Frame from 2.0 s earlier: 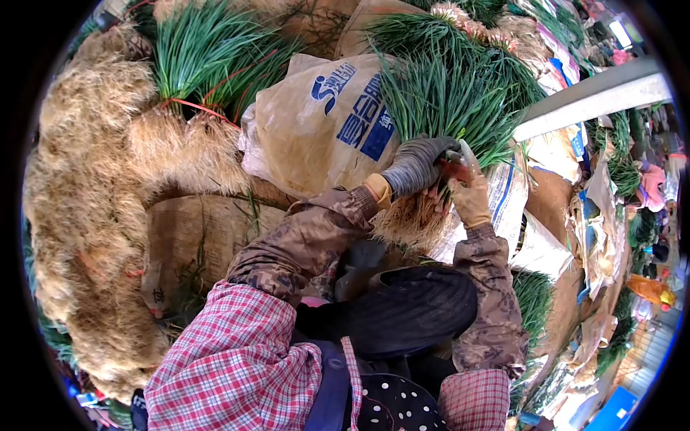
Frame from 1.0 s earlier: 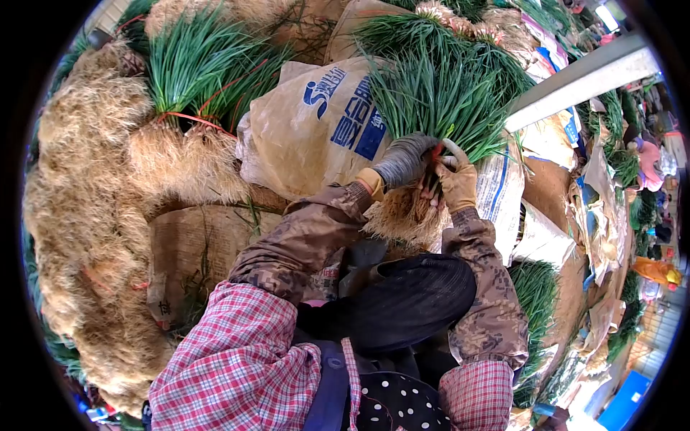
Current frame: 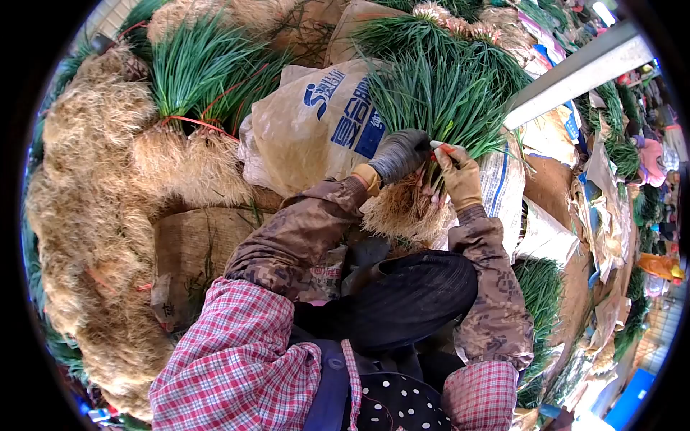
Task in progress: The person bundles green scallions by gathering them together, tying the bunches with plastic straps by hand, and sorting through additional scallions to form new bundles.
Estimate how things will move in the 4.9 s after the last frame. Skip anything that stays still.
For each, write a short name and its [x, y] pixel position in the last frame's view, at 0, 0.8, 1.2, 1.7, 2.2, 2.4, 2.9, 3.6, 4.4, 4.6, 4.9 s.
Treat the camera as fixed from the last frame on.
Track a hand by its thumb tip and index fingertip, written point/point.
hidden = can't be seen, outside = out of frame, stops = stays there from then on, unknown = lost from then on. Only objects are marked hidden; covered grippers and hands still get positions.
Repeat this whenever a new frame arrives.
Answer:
red plastic strap: [440, 151] [429, 158] [424, 155] [420, 152] [422, 153] [429, 157] [427, 160] [417, 155] [423, 159] [425, 159] [414, 161]
left hand: [426, 149]/[422, 146] [412, 133]/[411, 134] [386, 156]/[383, 152] [390, 147]/[387, 145] [414, 147]/[410, 135] [432, 131]/[433, 123] [450, 99]/[453, 95] [445, 156]/[447, 173] [456, 181]/[457, 176] [457, 183]/[457, 180] [445, 186]/[443, 184]
right hand: [438, 156]/[436, 147] [460, 162]/[446, 168] [451, 158]/[428, 163] [452, 160]/[434, 162] [457, 166]/[442, 166] [462, 168]/[442, 166] [462, 169]/[442, 166] [450, 156]/[444, 170] [468, 159]/[469, 160] [457, 181]/[458, 180] [439, 203]/[444, 205]

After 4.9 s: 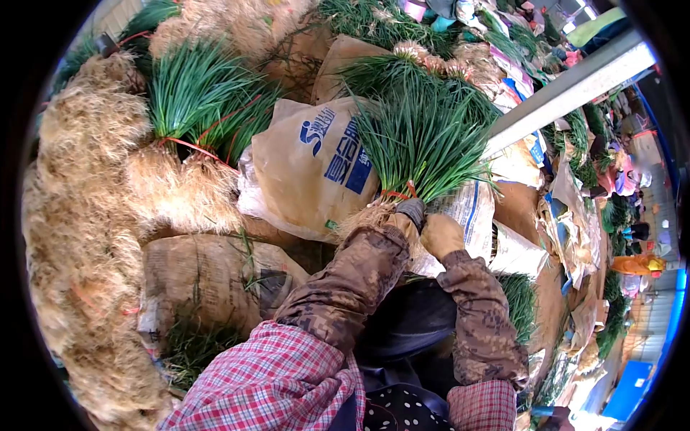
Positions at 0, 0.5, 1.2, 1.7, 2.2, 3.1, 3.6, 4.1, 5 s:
green scallion bunch: [412, 167] [418, 172] [440, 160] [408, 157] [397, 172] [394, 183] [402, 191] [409, 165] [406, 180]
red plastic strap: [401, 194] [408, 200] [395, 177] hidden hidden [374, 244] [382, 218] [404, 204] hidden
left hand: [424, 215]/[422, 213] [426, 226]/[421, 224] [398, 191]/[390, 151] [384, 204]/[373, 168] [365, 186]/[353, 183] [375, 229]/[352, 186] [363, 227]/[352, 184] [369, 225]/[359, 201] [359, 234]/[352, 212]
right hand: [424, 230]/[427, 231] [433, 222]/[432, 224] [401, 183]/[398, 183] [374, 173]/[372, 174] [373, 203]/[378, 205] [381, 269]/[377, 272] [396, 248]/[396, 241] [395, 211]/[394, 204] [362, 239]/[350, 254]

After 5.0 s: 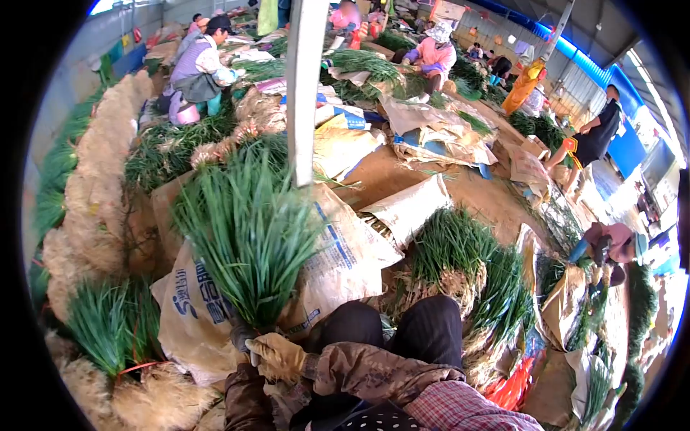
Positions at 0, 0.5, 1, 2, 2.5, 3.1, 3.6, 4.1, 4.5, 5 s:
green scallion bunch: [254, 269] [253, 243] [239, 252] [242, 270] [243, 265] [241, 265] [240, 267] [244, 272] [239, 272] [242, 263]
red plastic strap: hidden hidden [220, 274] [230, 311] [263, 283] [280, 302] [279, 303] [281, 303] [277, 303] [255, 318]
left hand: [264, 335]/[247, 325] [233, 321]/[224, 309] [240, 288]/[229, 278] [247, 304]/[226, 298] [253, 307]/[225, 294] [252, 307]/[223, 296] [255, 305]/[225, 296] [253, 304]/[224, 297] [252, 306]/[221, 295] [243, 305]/[227, 298]
right hand: [248, 346]/[255, 360] [194, 254]/[190, 270] [215, 253]/[207, 266] [224, 325]/[236, 339] [290, 251]/[289, 238] [308, 208]/[311, 205] [276, 215]/[279, 202] [264, 204]/[263, 202] [265, 222]/[269, 221] [249, 321]/[242, 318]

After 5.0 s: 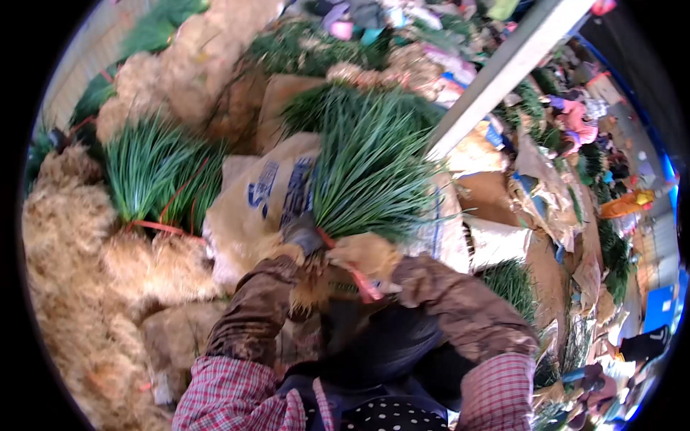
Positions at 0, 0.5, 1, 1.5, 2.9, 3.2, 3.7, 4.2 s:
green scallion bunch: [350, 199] [355, 186] [348, 206] [339, 205] [252, 179] [109, 156] [112, 188] [119, 188]
red plastic strap: [345, 264] [345, 200] [318, 216] [299, 214] [228, 242] [113, 187] [85, 215] [89, 231]
left hand: [325, 237]/[311, 221] [318, 229]/[317, 208] [317, 234]/[304, 218] [307, 236]/[301, 211] [219, 229]/[211, 204] [105, 210]/[92, 197] [117, 243]/[104, 225] [187, 287]/[182, 293]
right hand: [336, 263]/[330, 255] [326, 189]/[320, 185] [335, 181]/[322, 183] [315, 203]/[303, 207] [363, 241]/[354, 227] [348, 237]/[340, 227] [315, 238]/[309, 230] [321, 246]/[314, 235]

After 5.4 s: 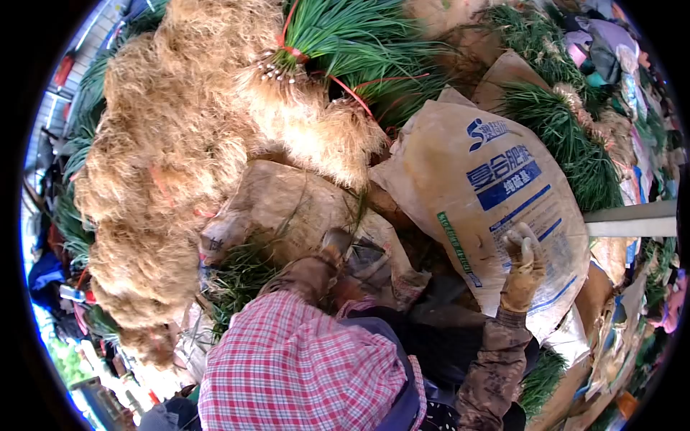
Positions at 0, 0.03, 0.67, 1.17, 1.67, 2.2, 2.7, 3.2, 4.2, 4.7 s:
red plastic strap: hidden hidden hidden hidden hidden [351, 409] [312, 400] outside [507, 225] [518, 219]
left hand: [349, 234]/[346, 243] [346, 242]/[343, 251] [380, 149]/[377, 152] [386, 234]/[385, 233] [514, 304]/[514, 296] outside outside outside [517, 195]/[511, 207] [513, 220]/[494, 241]
right hand: [528, 241]/[524, 227] [526, 241]/[523, 227] [552, 343]/[557, 328] outside outside outside/[370, 428] [312, 415]/[314, 413] outside [556, 309]/[566, 303] [494, 416]/[498, 411]

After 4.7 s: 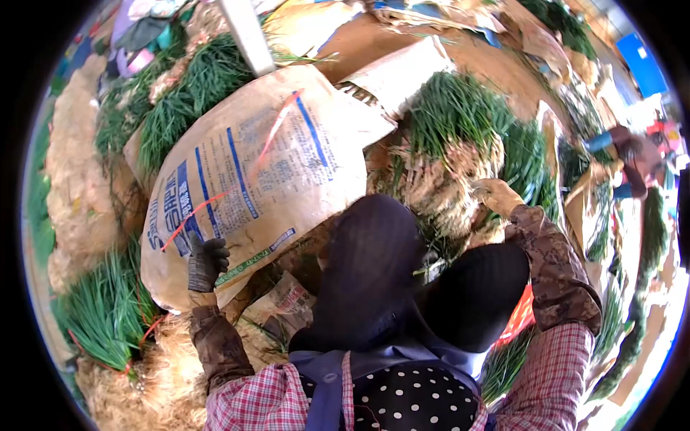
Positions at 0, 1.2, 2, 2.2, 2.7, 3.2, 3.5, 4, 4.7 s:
white woven sack wrapper: [399, 75] [405, 76] [401, 76] [406, 80] [454, 88] [553, 146] [546, 154] [552, 145] [464, 123]
loose scallion bunch with roots: hidden [371, 119] [371, 124] [390, 134] [433, 137] [525, 210] [511, 208] [523, 196] [515, 187]
left hand: [191, 231]/[221, 241] [390, 75]/[369, 70] [386, 76]/[361, 80] [388, 84]/[383, 99] [430, 90]/[442, 102] [527, 164]/[511, 161] [528, 206]/[537, 168] [541, 162]/[533, 159] [440, 167]/[433, 161]
right hand: [476, 196]/[470, 188] [423, 147]/[415, 148] [410, 103]/[397, 114] [420, 105]/[410, 109] [470, 101]/[469, 105] [561, 187]/[567, 178] [538, 210]/[551, 197] [537, 221]/[565, 216] [551, 236]/[558, 234]

